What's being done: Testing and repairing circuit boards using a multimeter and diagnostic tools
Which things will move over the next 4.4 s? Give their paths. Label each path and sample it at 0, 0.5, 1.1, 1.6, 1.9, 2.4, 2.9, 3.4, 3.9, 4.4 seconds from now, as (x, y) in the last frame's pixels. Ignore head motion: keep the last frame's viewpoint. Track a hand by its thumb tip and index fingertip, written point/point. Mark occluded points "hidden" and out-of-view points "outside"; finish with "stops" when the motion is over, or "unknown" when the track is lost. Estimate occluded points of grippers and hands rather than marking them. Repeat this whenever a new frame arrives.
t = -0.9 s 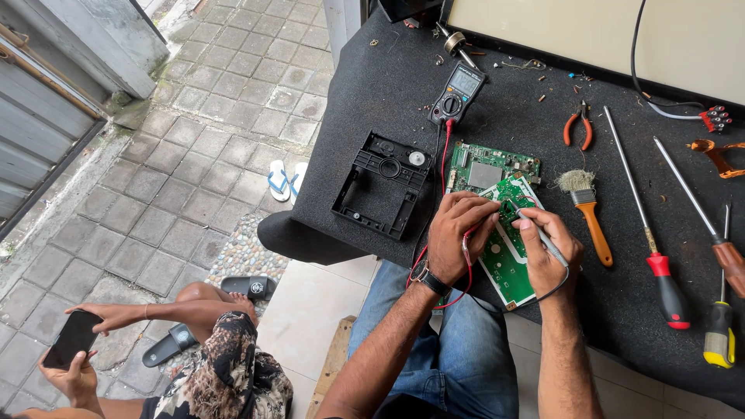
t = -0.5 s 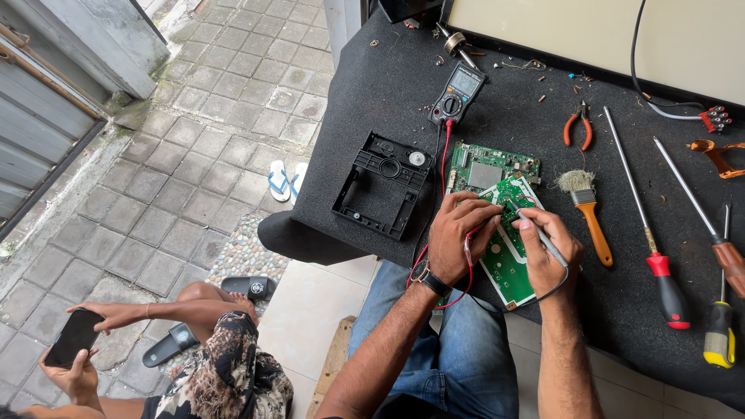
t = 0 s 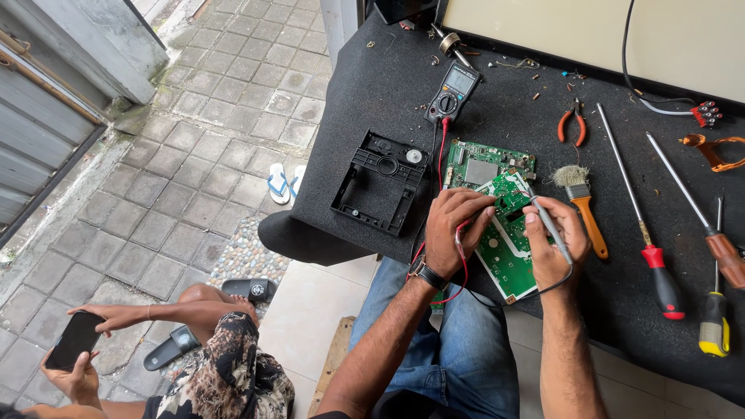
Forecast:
green circuit board with white lines: (508, 237) (499, 245) (513, 246) (515, 243) (517, 243) (516, 242) (516, 242) (516, 242) (512, 239) (530, 236)
multimeter probe with red lead: (463, 229) (439, 247) (417, 261) (436, 266) (407, 201) (383, 169) (381, 175) (379, 182) (377, 190) (377, 190)
multimeter probe with black lead: (549, 227) (520, 230) (444, 258) (464, 253) (430, 205) (403, 164) (403, 163) (399, 171) stops
left hand: (493, 209)/(498, 198) (460, 228)/(469, 214) (420, 287)/(435, 239) (446, 271)/(452, 240) (412, 230)/(420, 201) (394, 189)/(395, 167) (400, 181)/(392, 170) (391, 192)/(384, 172) (481, 307)/(487, 300) (475, 373)/(477, 369)
right hand: (530, 213)/(537, 198) (512, 222)/(519, 194) (451, 269)/(445, 239) (469, 277)/(468, 245) (473, 286)/(471, 255) (503, 314)/(498, 286) (515, 319)/(512, 291) (521, 321)/(517, 295) (493, 298)/(503, 260) (545, 290)/(554, 256)

